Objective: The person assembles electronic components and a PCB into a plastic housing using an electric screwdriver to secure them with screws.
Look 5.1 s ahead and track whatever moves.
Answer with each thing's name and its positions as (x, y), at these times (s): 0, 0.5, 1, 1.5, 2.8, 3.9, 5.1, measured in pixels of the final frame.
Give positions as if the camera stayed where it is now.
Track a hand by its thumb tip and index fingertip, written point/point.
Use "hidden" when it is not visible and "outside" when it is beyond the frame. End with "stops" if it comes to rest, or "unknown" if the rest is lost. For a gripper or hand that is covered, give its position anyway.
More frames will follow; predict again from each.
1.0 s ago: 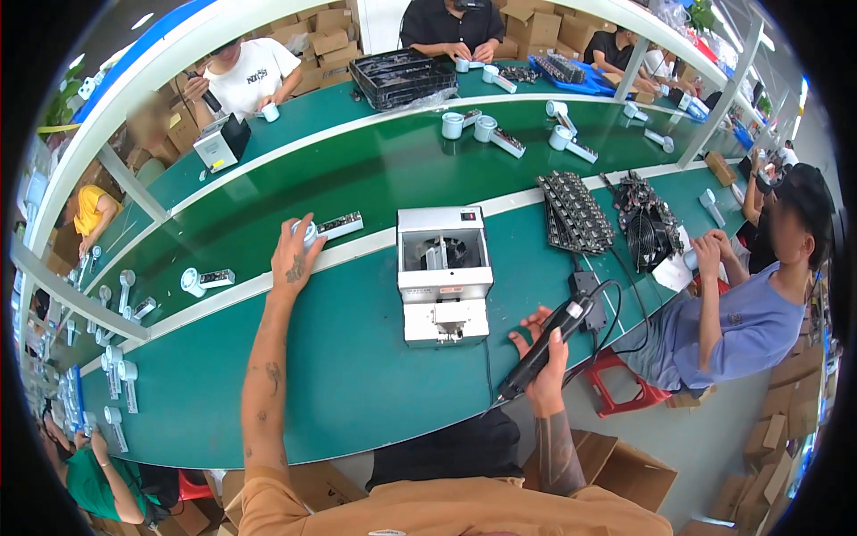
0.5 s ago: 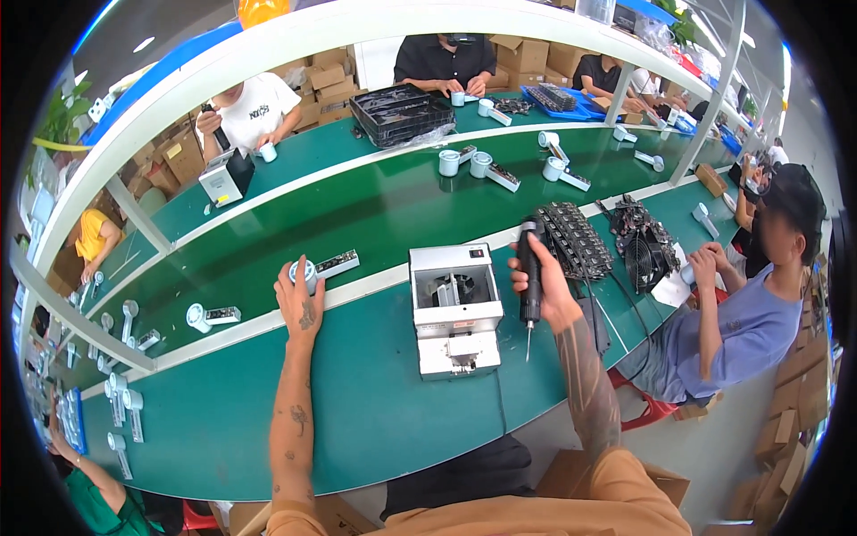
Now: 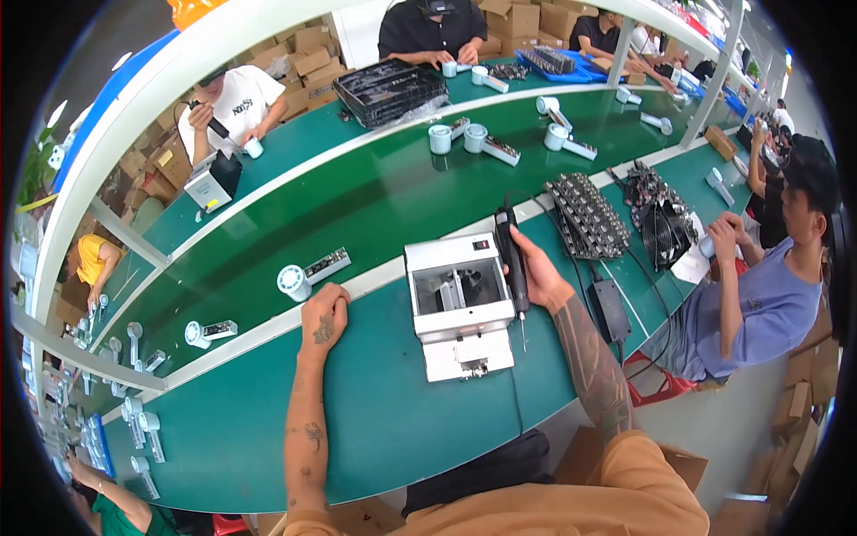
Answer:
right hand: (515, 228)/(493, 239) (516, 226)/(506, 239) (515, 228)/(508, 242) (518, 227)/(509, 241) (515, 225)/(510, 237) stops

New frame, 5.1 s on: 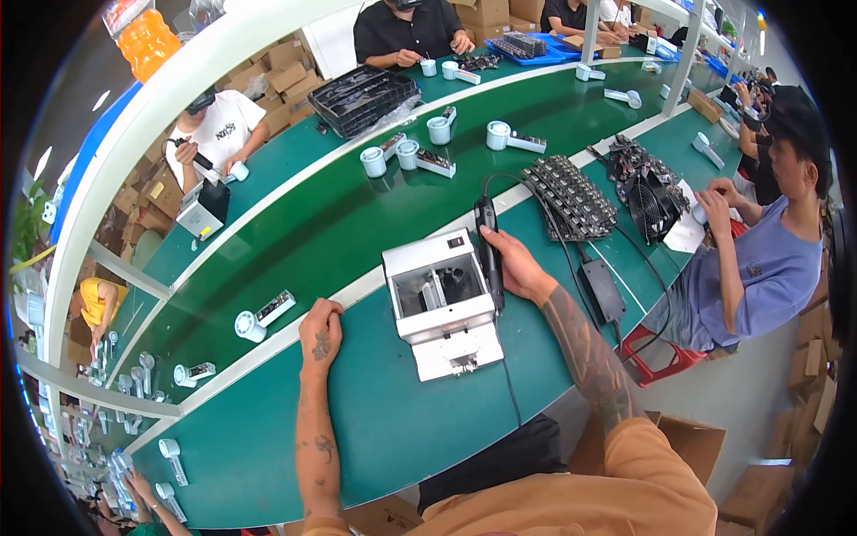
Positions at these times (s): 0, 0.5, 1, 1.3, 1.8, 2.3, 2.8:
black electric screwdriver: (490, 249) (490, 252) (481, 254) (480, 254) (490, 251) (539, 239) (524, 335)
light blue handheld fan housing with circuit board: (423, 159) (423, 159) (423, 159) (436, 158) (403, 139) (394, 414) (420, 399)
left hand: (330, 314)/(337, 312) (330, 310)/(338, 309) (396, 178)/(399, 154) (416, 182)/(425, 162) (384, 161)/(382, 137) (408, 423)/(415, 404) (438, 409)/(443, 384)
right hand: (485, 226)/(485, 238) (484, 227)/(479, 237) (476, 227)/(470, 239) (474, 228)/(468, 240) (487, 220)/(481, 239) (587, 206)/(510, 205) (567, 385)/(500, 257)

